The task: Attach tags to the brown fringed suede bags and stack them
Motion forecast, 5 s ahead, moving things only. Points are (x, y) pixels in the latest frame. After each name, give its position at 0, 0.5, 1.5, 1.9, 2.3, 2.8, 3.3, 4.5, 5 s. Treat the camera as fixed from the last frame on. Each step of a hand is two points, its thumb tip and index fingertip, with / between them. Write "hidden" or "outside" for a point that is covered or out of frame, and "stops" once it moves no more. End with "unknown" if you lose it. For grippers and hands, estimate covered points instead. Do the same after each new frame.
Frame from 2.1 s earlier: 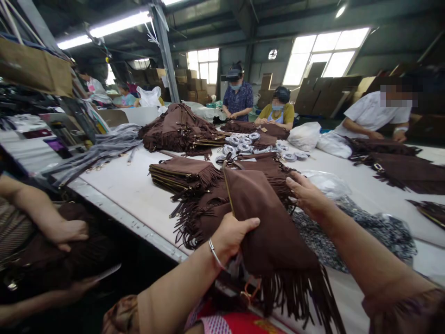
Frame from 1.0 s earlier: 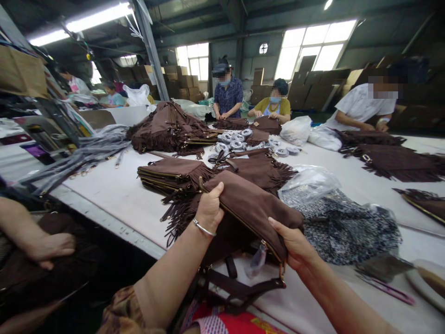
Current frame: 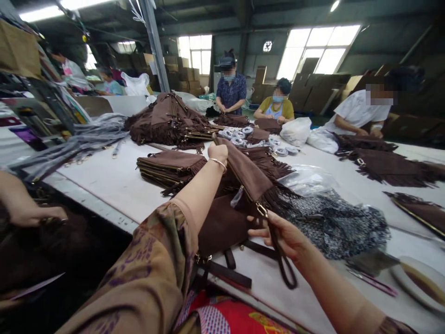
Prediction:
brown fringed suede bag: (249, 173) (250, 176) (259, 173) (255, 185) (251, 188) (257, 186) (256, 183) (258, 188) (257, 183)
clear plastic strap sleeve: hidden hidden hidden hidden hidden hidden hidden (275, 267) (263, 254)
right hand: (266, 212)/(258, 208) (274, 232)/(273, 226) (272, 215)/(270, 227) (276, 229)/(276, 226) (282, 245)/(282, 246) (278, 259)/(275, 264) (314, 213)/(308, 213) (272, 238)/(274, 251) (424, 268)/(438, 269)

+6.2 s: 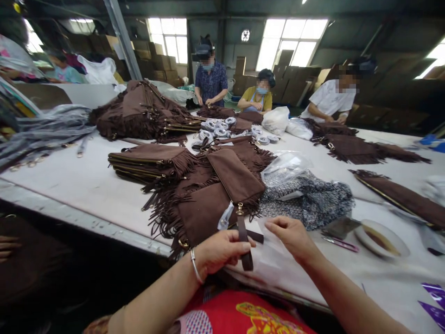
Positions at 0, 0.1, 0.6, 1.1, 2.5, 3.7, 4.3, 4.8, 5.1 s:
clear plastic strap sleeve: (268, 252) (270, 260) (266, 267) (266, 261) (270, 240) (261, 246) (241, 232) (244, 231) (241, 238)
right hand: (265, 223)/(266, 229) (266, 231)/(267, 236) (267, 236)/(264, 239) (262, 238)/(266, 247) (255, 208)/(259, 221) (244, 207)/(247, 211) (246, 205)/(248, 209) (256, 206)/(254, 206) (252, 228)/(246, 229)

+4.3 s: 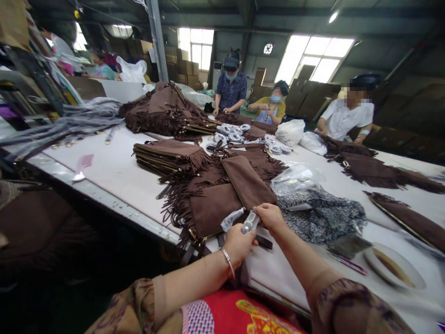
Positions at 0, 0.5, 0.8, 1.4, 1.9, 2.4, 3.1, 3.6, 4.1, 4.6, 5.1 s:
brown fringed suede bag: (248, 182) (249, 183) (249, 183) (251, 181) (255, 181) (254, 181) (249, 186) (249, 187) (252, 187) (256, 186) (258, 188)
left hand: (258, 229)/(255, 233) (251, 222)/(252, 232) (251, 225)/(252, 237) (254, 228)/(250, 240) (260, 227)/(251, 240) (259, 230)/(254, 237) (249, 241)/(248, 245) (250, 240)/(249, 245) (256, 240)/(256, 247) (253, 229)/(256, 238) (260, 231)/(260, 244)
right hand: (254, 208)/(255, 212) (264, 209)/(261, 210) (258, 229)/(253, 229) (264, 226)/(260, 222) (367, 226)/(363, 230) (359, 241)/(358, 248) (249, 231)/(253, 243) (253, 238)/(254, 247) (255, 239)/(257, 245) (256, 228)/(255, 234) (261, 223)/(255, 228)

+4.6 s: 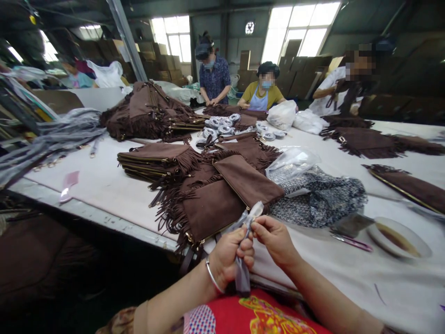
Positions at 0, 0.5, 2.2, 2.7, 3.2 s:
brown fringed suede bag: (248, 181) (250, 183) (244, 150) (244, 150) hidden
clear plastic strap sleeve: (247, 232) (250, 235) (206, 137) (206, 137) hidden
left hand: (248, 227)/(252, 237) (255, 229)/(256, 243) (231, 153)/(226, 151) (231, 148)/(227, 144) (247, 120)/(238, 118)

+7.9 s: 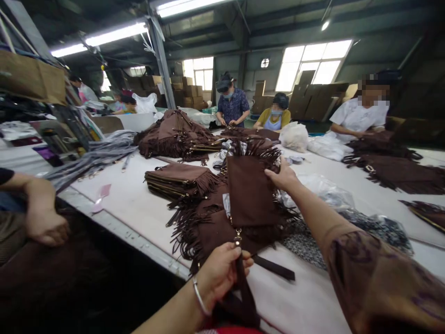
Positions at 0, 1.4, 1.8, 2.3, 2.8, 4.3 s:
brown fringed suede bag: (252, 192) (256, 197) (254, 198) (252, 197) (251, 199) (252, 203)
clear plastic strap sleeve: hidden hidden hidden (318, 231) (281, 274) (292, 304)
left hand: (244, 251)/(240, 252) (270, 249)/(266, 251) (268, 252)/(264, 254) (266, 253)/(261, 256) (272, 257)/(267, 259) (278, 262)/(278, 256)

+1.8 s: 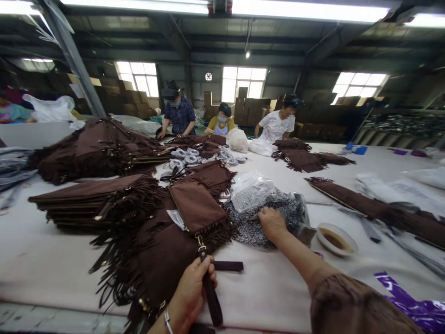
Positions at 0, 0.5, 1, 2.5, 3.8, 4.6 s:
brown fringed suede bag: (197, 206) (195, 206) (193, 208) (190, 213) (193, 212) (200, 219)
clear plastic strap sleeve: hidden (256, 219) (225, 275) (233, 301) (231, 295) (230, 294)
left hand: (213, 257)/(212, 261) (212, 258)/(210, 264) (214, 262)/(213, 265) (217, 265)/(218, 259) (203, 234)/(214, 231) (206, 244)/(210, 249)
right hand: (262, 218)/(260, 219) (263, 220)/(264, 225) (222, 257)/(227, 268) (225, 285)/(226, 291) (211, 252)/(216, 268) (209, 241)/(210, 254)

